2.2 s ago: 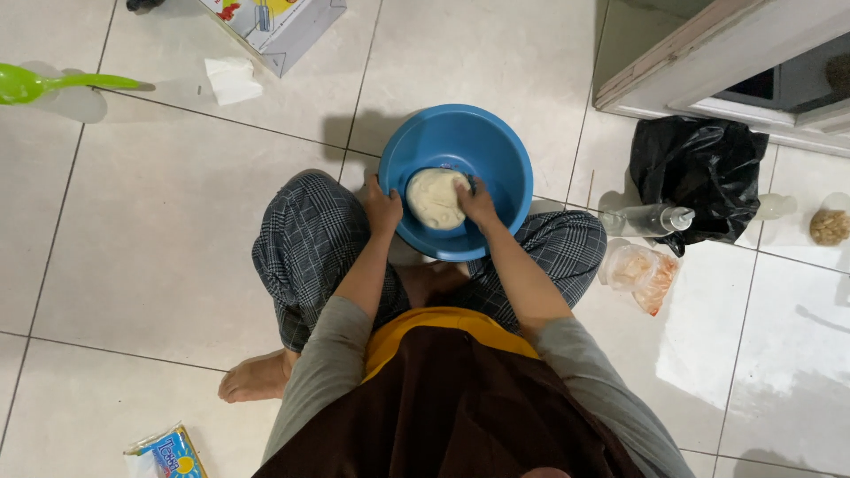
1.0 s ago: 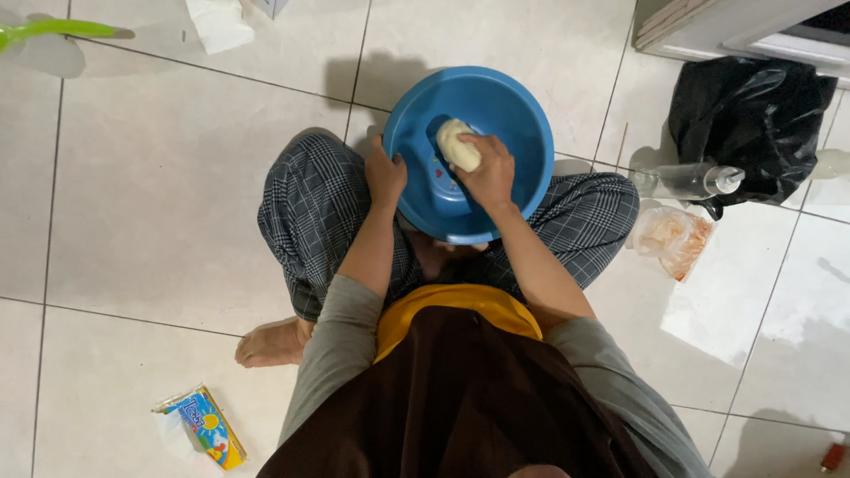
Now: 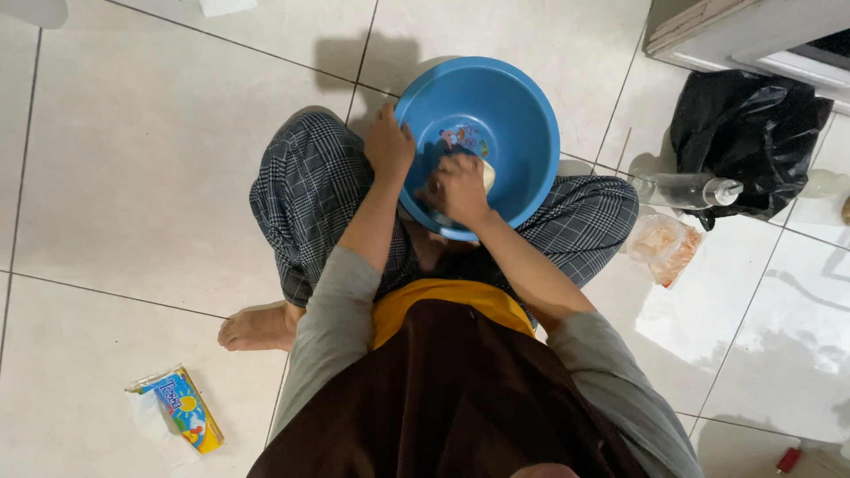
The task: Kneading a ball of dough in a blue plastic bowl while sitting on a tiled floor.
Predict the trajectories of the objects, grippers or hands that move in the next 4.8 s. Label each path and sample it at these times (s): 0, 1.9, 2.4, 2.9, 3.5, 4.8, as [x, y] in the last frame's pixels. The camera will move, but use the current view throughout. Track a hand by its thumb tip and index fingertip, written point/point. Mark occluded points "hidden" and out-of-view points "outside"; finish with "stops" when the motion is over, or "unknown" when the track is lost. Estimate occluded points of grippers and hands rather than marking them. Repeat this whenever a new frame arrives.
ball of dough: [467, 181] [456, 160] [456, 157] [454, 164] [453, 186] [452, 166]
left hand: [403, 124]/[391, 109] [406, 132]/[386, 120] [388, 102]/[417, 66] [396, 100]/[422, 64] [397, 104]/[419, 71] [402, 104]/[417, 67]
right hand: [423, 192]/[433, 185] [461, 168]/[475, 145] [449, 184]/[447, 179] [451, 114]/[459, 124] [429, 175]/[436, 167] [430, 132]/[444, 123]

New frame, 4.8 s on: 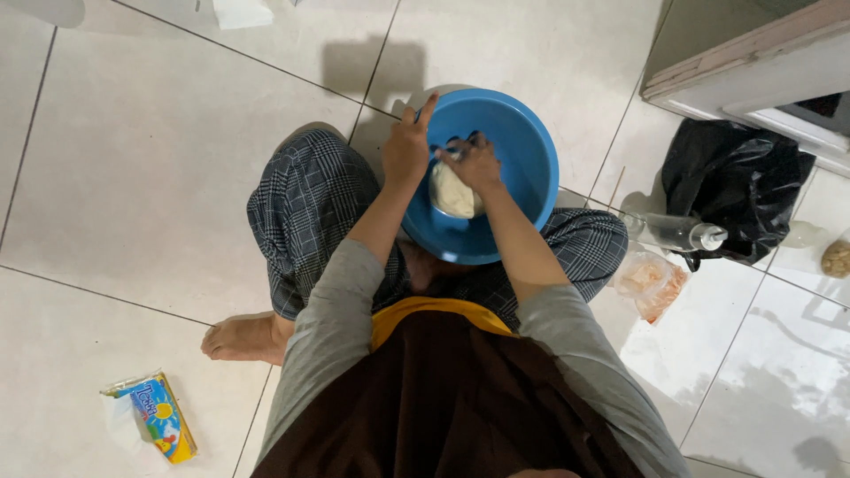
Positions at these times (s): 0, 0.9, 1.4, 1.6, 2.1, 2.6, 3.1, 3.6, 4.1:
ball of dough: [456, 189] [462, 177] [457, 176] [458, 198] [457, 167] [457, 196] [453, 190] [469, 173] [461, 174]
right hand: [438, 154]/[452, 146] [459, 210]/[449, 197] [437, 153]/[444, 142] [442, 216]/[437, 189] [442, 145]/[456, 132] [453, 201]/[461, 180] [444, 194]/[456, 161] [476, 195]/[471, 174] [508, 151]/[501, 153]

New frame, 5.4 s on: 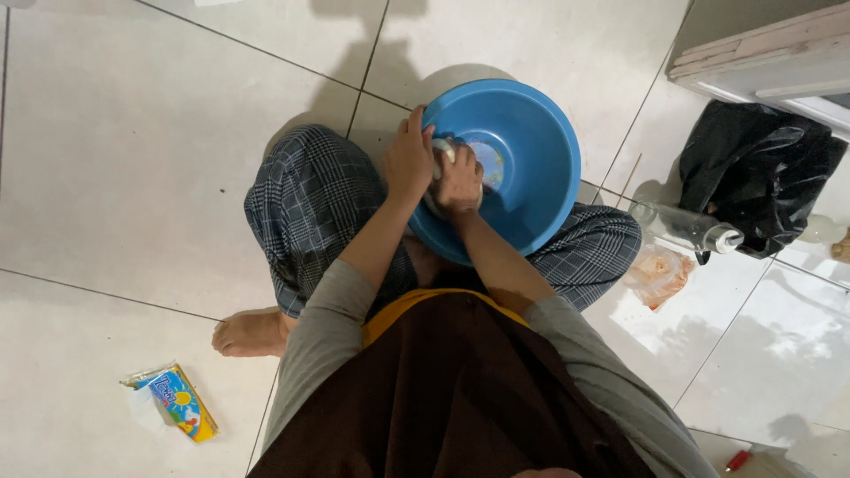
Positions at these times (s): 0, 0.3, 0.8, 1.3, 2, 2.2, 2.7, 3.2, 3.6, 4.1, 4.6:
ball of dough: [449, 175] [458, 172] [461, 161] [469, 170] [459, 209] [471, 202] [462, 187] [464, 165] [460, 159] stops
left hand: [431, 126]/[421, 111] [432, 122]/[421, 104] [429, 130]/[422, 107] [428, 130]/[420, 108] [422, 139]/[412, 121] [420, 141]/[409, 123] [416, 145]/[405, 128] [416, 145]/[408, 125] [413, 145]/[404, 126] stops
right hand: [425, 171]/[442, 154] [430, 147]/[456, 147] [441, 131]/[465, 129] [452, 134]/[464, 124] [455, 207]/[471, 202] [472, 220]/[486, 222] [449, 197]/[466, 203] [439, 146]/[455, 159] [445, 129]/[457, 150] [470, 167]/[468, 160] [491, 102]/[486, 127]

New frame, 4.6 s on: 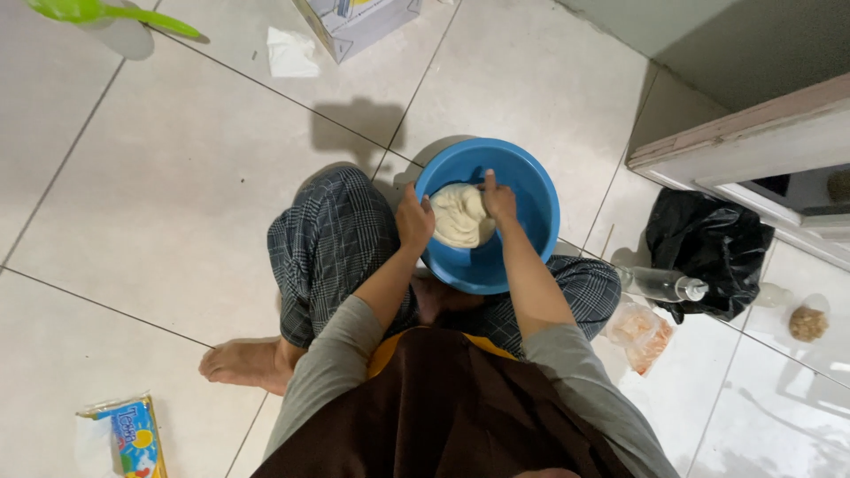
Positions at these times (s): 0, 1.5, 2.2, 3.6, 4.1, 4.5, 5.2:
ball of dough: [460, 215] [461, 242] [464, 225] [493, 256] [473, 253] [462, 248] [462, 225]
right hand: [488, 170]/[482, 194] [435, 218]/[441, 215] [461, 182]/[462, 203] [486, 262]/[507, 257] [479, 256]/[473, 238] [438, 249]/[453, 222] [456, 197]/[464, 194]

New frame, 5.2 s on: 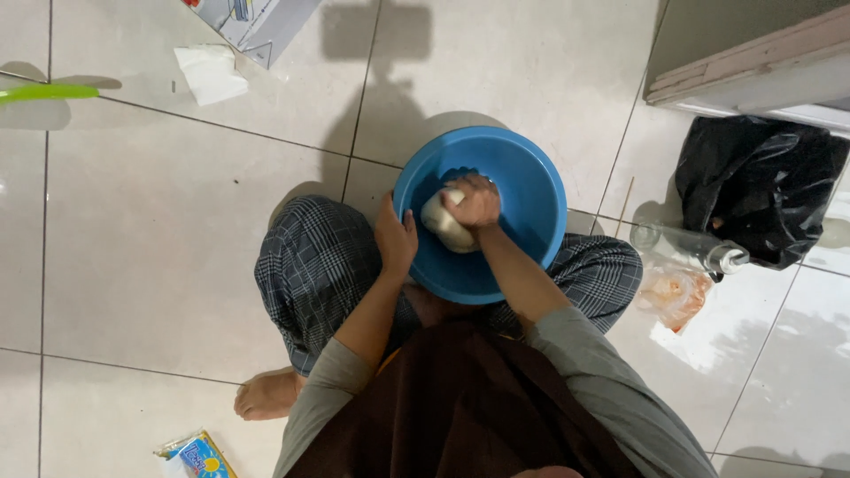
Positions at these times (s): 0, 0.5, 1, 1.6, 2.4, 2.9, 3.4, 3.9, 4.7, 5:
ball of dough: [453, 218] [463, 211] [468, 254] [475, 227] [465, 275] [457, 251] [460, 225] [455, 266] [467, 223] [465, 211]
blue plastic bowl: [479, 215] [485, 217] [482, 216] [482, 217] [479, 228] [479, 240] [477, 237] [475, 230] [479, 221] [480, 224]
left hand: [407, 207]/[392, 191] [409, 209]/[397, 193] [409, 209]/[392, 191] [407, 210]/[390, 192] [401, 201]/[396, 178] [411, 203]/[398, 182] [412, 200]/[395, 182] [413, 190]/[396, 169] stops
right hand: [439, 189]/[449, 181] [457, 176]/[459, 169] [458, 258]/[471, 226] [465, 261]/[458, 243] [446, 283]/[443, 263] [432, 239]/[448, 227] [437, 188]/[447, 194] [447, 267]/[454, 244] [462, 269]/[455, 251] [458, 215]/[457, 208]

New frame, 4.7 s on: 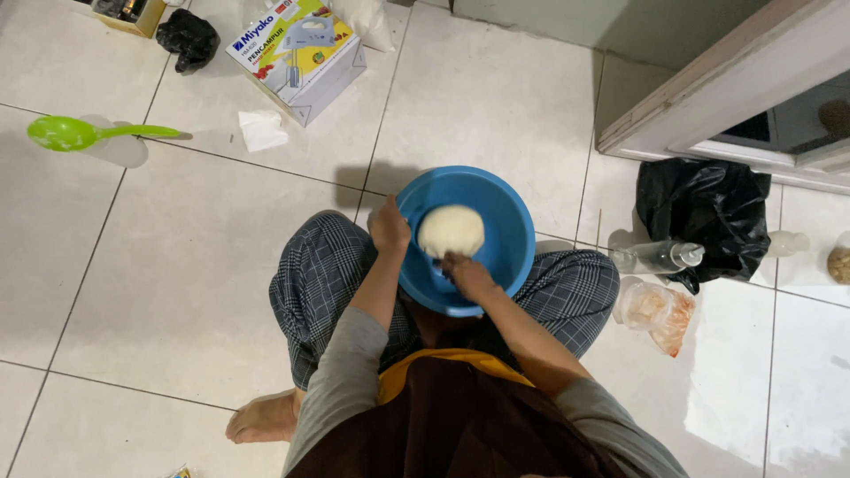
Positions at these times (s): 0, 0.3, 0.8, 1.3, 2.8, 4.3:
ball of dough: [450, 232] [448, 225] [440, 220] [439, 262] [446, 251] [446, 245]
right hand: [448, 274]/[441, 259] [442, 227]/[442, 225] [441, 197]/[442, 188] [433, 257]/[443, 258] [430, 224]/[437, 221] [453, 257]/[447, 248]

